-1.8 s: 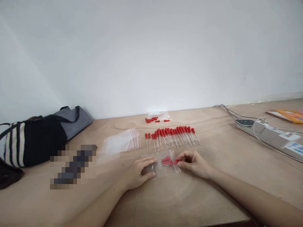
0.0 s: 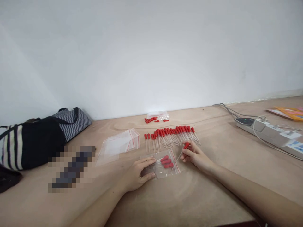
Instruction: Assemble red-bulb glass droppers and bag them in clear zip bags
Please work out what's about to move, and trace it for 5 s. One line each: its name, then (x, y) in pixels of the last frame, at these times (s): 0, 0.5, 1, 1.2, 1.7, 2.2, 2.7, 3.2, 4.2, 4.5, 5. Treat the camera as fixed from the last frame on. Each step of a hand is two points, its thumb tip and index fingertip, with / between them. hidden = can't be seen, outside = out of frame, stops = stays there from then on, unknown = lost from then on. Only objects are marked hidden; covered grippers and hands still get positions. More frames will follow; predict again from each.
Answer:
red-bulb glass dropper: (183, 151) (173, 164) (163, 160) (162, 161) hidden hidden hidden hidden hidden hidden hidden
red-bulb glass dropper: hidden hidden hidden hidden hidden (172, 134) (170, 134) (178, 134) (181, 151) (169, 160) (162, 161)
right hand: (182, 148)/(182, 145) (178, 169)/(175, 166) (172, 162)/(169, 162) (171, 168)/(169, 165) (168, 163)/(170, 164) (171, 132)/(171, 131) (167, 132)/(168, 131) (178, 130)/(177, 126) (183, 147)/(185, 144) (173, 161)/(171, 160) (170, 164)/(172, 164)

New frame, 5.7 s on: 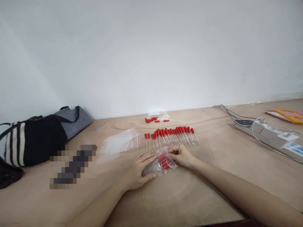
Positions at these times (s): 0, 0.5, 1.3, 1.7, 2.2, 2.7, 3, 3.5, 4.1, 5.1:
clear zip bag: (160, 163) (158, 163) (158, 164) (159, 166) (152, 171) (139, 161) (139, 159) (137, 152) stops
left hand: (156, 175)/(157, 157) (156, 178)/(155, 156) (156, 180)/(155, 155) (156, 183)/(157, 159) (143, 182)/(150, 174) (132, 165)/(135, 160) (137, 173)/(142, 162) (131, 167)/(134, 164) (127, 165)/(134, 164) (132, 163)/(135, 164)
right hand: (165, 157)/(167, 158) (163, 155)/(167, 157) (162, 157)/(164, 158) (163, 157)/(168, 161) (159, 159)/(159, 157) (155, 164)/(147, 159) (154, 160)/(150, 160) (149, 156)/(152, 158) (145, 158)/(147, 160) (147, 158)/(149, 160)

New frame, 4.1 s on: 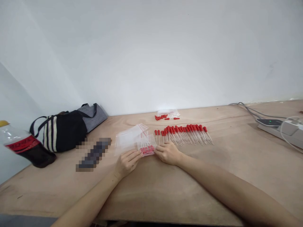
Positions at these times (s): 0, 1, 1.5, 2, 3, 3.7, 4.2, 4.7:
clear zip bag: (146, 146) (146, 145) (148, 144) (149, 144) stops
left hand: (138, 157)/(145, 157) (143, 155)/(145, 156) (147, 155)/(149, 154) (149, 153)/(151, 154) (149, 151)/(152, 151) (148, 150)/(152, 150) (149, 151)/(152, 151) (145, 152)/(150, 151)

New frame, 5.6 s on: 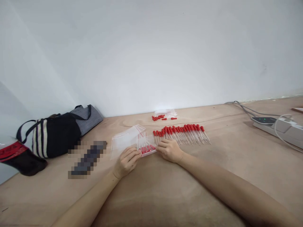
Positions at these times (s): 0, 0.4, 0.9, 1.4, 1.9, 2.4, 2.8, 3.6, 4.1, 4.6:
clear zip bag: hidden hidden hidden (125, 141) (125, 137) (128, 134) (144, 126) (174, 165) (170, 163) (170, 163)
left hand: (140, 156)/(143, 157) (147, 154)/(150, 155) (144, 158)/(145, 146) (148, 152)/(153, 146) (131, 137)/(131, 138) (128, 134)/(129, 135) (141, 134)/(142, 135) (175, 182)/(175, 157) (173, 181)/(173, 157) (173, 180)/(176, 160)
right hand: (156, 149)/(156, 150) (154, 150)/(157, 152) (173, 154)/(169, 152) (183, 156)/(178, 154) (183, 155)/(178, 154) (183, 154)/(179, 153) (184, 153)/(180, 153) (190, 159)/(187, 162) (188, 167)/(180, 163) (186, 168)/(180, 165)

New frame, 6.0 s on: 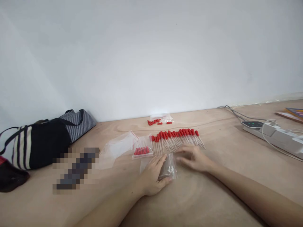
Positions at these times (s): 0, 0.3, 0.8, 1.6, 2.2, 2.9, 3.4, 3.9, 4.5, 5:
red-bulb glass dropper: hidden hidden (184, 134) (183, 155) (170, 163) (167, 170) (166, 171) (167, 171) (167, 171) hidden
red-bulb glass dropper: hidden hidden hidden hidden hidden hidden (190, 136) (187, 143) (181, 156) (172, 168)
left hand: (171, 181)/(168, 155) (171, 181)/(168, 156) (170, 181)/(168, 156) (170, 180)/(169, 154) (170, 178)/(167, 152) (165, 179)/(167, 162) stops
right hand: (179, 158)/(175, 154) (180, 130)/(184, 129) (181, 128)/(182, 129) (187, 142)/(184, 145) (176, 157)/(175, 156) (176, 162)/(173, 158) (185, 136)/(186, 134) unknown

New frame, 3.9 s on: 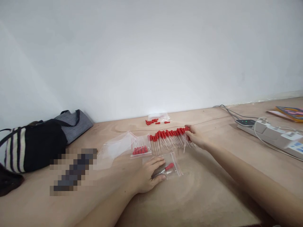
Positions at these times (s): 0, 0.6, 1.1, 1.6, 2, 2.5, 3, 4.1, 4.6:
red-bulb glass dropper: (184, 142) (179, 155) (170, 167) hidden hidden hidden hidden hidden hidden
red-bulb glass dropper: hidden hidden hidden hidden (195, 134) (194, 137) (184, 147) (165, 165) hidden

